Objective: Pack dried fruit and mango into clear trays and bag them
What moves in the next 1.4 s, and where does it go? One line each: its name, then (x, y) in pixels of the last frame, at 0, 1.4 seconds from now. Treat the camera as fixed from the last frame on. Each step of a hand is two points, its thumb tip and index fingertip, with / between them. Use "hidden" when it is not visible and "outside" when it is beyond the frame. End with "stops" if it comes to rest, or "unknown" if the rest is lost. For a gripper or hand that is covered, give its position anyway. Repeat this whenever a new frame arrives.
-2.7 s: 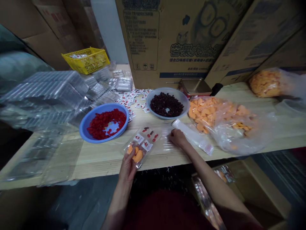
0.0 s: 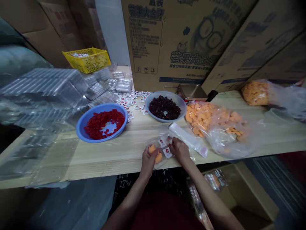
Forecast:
clear tray filled with dried fruit and mango: (162, 149) (176, 143)
small clear plastic bag: (166, 148) (180, 142)
left hand: (159, 148)/(156, 145) (172, 154)/(171, 146)
right hand: (171, 144)/(171, 142) (183, 152)/(176, 141)

